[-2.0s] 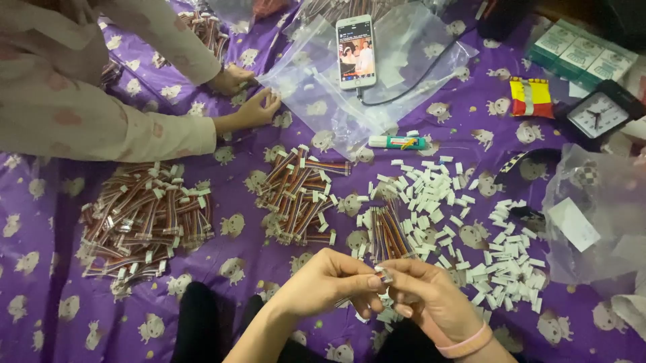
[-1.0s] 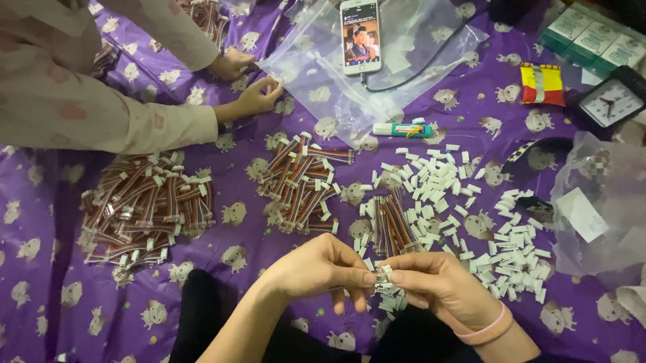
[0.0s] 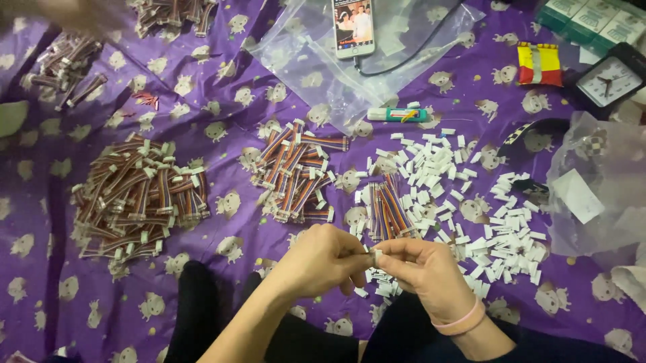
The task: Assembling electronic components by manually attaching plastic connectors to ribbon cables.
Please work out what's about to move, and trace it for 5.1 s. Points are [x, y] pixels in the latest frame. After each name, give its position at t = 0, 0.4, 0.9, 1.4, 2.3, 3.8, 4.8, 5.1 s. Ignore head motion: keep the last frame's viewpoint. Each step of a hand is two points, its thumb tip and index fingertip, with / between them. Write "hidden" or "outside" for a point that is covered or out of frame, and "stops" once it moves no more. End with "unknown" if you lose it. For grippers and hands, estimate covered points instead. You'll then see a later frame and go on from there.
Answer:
multicolored ribbon cable: [361, 258] [360, 263] [370, 260] [371, 260] [368, 258] [314, 185] stops
white plastic connector: [376, 258] [383, 256] [388, 257] [390, 258] [382, 257] [331, 167] stops
multicolored ribbon cable: hidden hidden hidden hidden hidden [385, 216] [372, 222] [374, 227]
left hand: [370, 266]/[362, 280] [371, 247]/[369, 266] [374, 252]/[374, 264] [374, 259]/[371, 276] [375, 268]/[367, 282] [376, 241]/[383, 237] [380, 230]/[391, 233] [380, 232]/[392, 237]
right hand: [381, 262]/[373, 253] [392, 258]/[382, 253] [395, 256]/[383, 253] [399, 259]/[387, 254] [386, 263]/[377, 254] [403, 228]/[403, 224] [389, 257]/[384, 256] [389, 260]/[384, 265]

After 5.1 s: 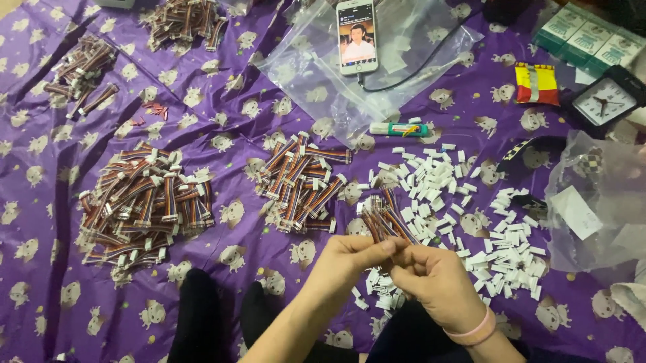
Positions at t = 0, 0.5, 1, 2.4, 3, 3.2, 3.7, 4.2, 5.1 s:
multicolored ribbon cable: [384, 242] [385, 297] [385, 305] [364, 279] [365, 292] [363, 286] [361, 284] [363, 280] [367, 282]
left hand: [391, 247]/[401, 252] [406, 267]/[415, 272] [405, 275]/[412, 285] [376, 282]/[376, 288] [376, 299]/[379, 302] [372, 298]/[378, 298] [369, 292]/[364, 298] [366, 285]/[362, 295] [371, 290]/[361, 299]
right hand: [397, 276]/[392, 280] [407, 250]/[393, 256] [399, 259]/[391, 263] [403, 266]/[382, 258] [389, 275]/[373, 273] [389, 283]/[376, 277] [394, 279]/[380, 270] [393, 279]/[378, 267] [391, 284]/[381, 274]

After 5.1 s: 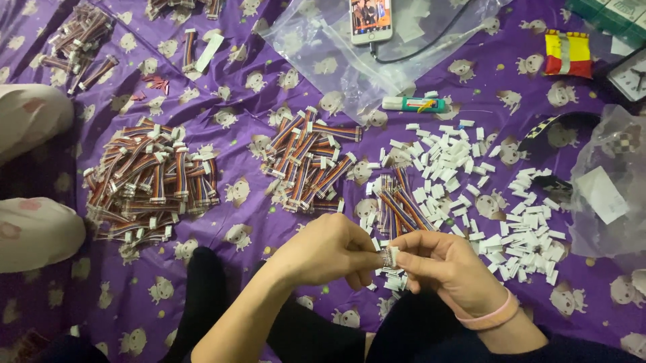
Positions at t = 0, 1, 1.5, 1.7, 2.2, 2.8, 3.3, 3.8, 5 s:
multicolored ribbon cable: [378, 259] [371, 255] [380, 245] [379, 248] [373, 252] [376, 243] [342, 197] [310, 153] [310, 153]
white plastic connector: [393, 256] [396, 244] [399, 240] [396, 245] [388, 251] [392, 242] [352, 209] [314, 177] [314, 177]
multicolored ribbon cable: hidden hidden hidden hidden hidden hidden hidden [400, 208] [377, 271]
left hand: [381, 266]/[370, 277] [380, 236]/[377, 254] [381, 255]/[382, 265] [380, 256]/[372, 278] [380, 256]/[364, 275] [376, 243]/[366, 250] [355, 222]/[361, 217] [369, 214]/[367, 210] [402, 247]/[409, 259]
right hand: [401, 260]/[391, 250] [403, 245]/[390, 238] [403, 245]/[393, 235] [396, 249]/[387, 241] [389, 255]/[382, 245] [398, 247]/[388, 235] [407, 236]/[400, 221] [424, 219]/[429, 226] [402, 230]/[392, 236]

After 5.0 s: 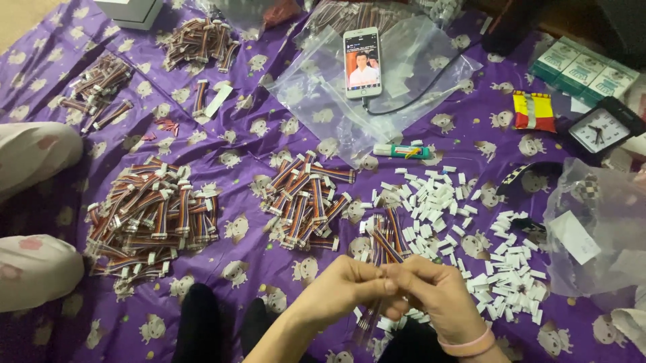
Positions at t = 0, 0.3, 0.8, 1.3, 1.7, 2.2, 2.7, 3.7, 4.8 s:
multicolored ribbon cable: [371, 311] [381, 288] [365, 289] [366, 293] [364, 298] [366, 300] [367, 296] [369, 294] [369, 285]
left hand: [394, 287]/[401, 299] [395, 289]/[396, 297] [376, 289]/[379, 297] [372, 293]/[375, 303] [375, 293]/[382, 300] [383, 297]/[389, 303] [376, 298]/[375, 309] [377, 303]/[368, 311] [367, 289]/[363, 307]
right hand: [394, 272]/[385, 278] [396, 274]/[390, 276] [398, 286]/[389, 253] [389, 299]/[371, 273] [388, 286]/[375, 274] [397, 289]/[381, 279] [399, 293]/[380, 280] [395, 293]/[383, 281] [390, 289]/[381, 277]

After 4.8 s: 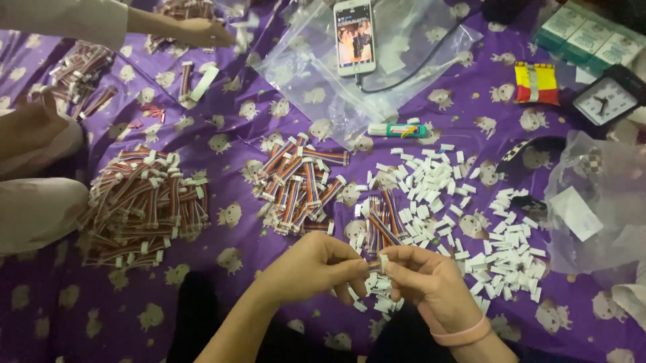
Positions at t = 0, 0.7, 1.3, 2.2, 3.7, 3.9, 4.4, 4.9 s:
multicolored ribbon cable: [367, 266] [371, 265] [371, 269] [393, 254] [304, 178] stops
white plastic connector: [384, 262] [386, 263] [383, 268] [405, 254] [327, 170] stops
multicolored ribbon cable: hidden hidden hidden hidden hidden hidden [389, 229] [374, 239]
left hand: [365, 271]/[361, 288] [368, 272]/[362, 280] [367, 275]/[362, 286] [388, 264]/[386, 255] [396, 250]/[399, 239] [406, 252]/[400, 234] [394, 235]/[396, 230] [401, 237]/[401, 223]
right hand: [389, 269]/[380, 257] [390, 269]/[382, 259] [385, 275]/[377, 264] [406, 257]/[397, 248] [428, 252]/[424, 232] [429, 251]/[422, 235] [425, 233]/[423, 222] [414, 227]/[400, 242]

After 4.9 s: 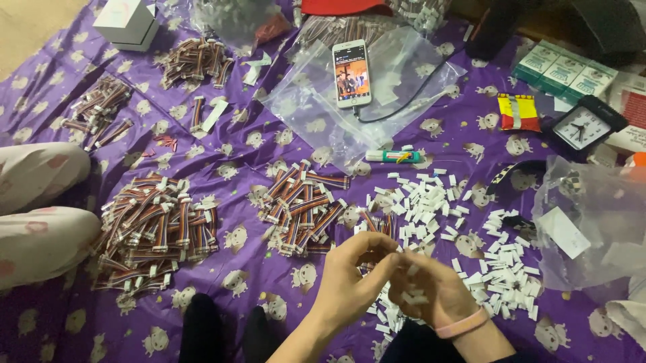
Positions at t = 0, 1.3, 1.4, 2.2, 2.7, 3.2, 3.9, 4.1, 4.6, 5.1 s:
multicolored ribbon cable: [371, 262] [370, 294] [373, 295] [382, 280] [370, 276] [362, 280] [368, 301] [368, 298] [364, 292] [363, 289]
white plastic connector: hidden hidden hidden hidden [406, 275] [377, 275] [380, 292] stops
left hand: [397, 261]/[396, 248] [386, 270]/[396, 274] [391, 276]/[401, 283] [390, 273]/[399, 282] [374, 266]/[381, 275] [366, 275]/[375, 282] [377, 307]/[376, 316] [374, 303]/[373, 312] [369, 294]/[367, 305] [367, 297]/[362, 309]
right hand: [410, 253]/[397, 267] [403, 257]/[386, 265] [403, 257]/[417, 290] [396, 258]/[385, 262] [412, 262]/[382, 248] [388, 290]/[372, 273] [387, 293]/[374, 286] [392, 294]/[379, 286] [394, 293]/[378, 285] [388, 292]/[378, 283]

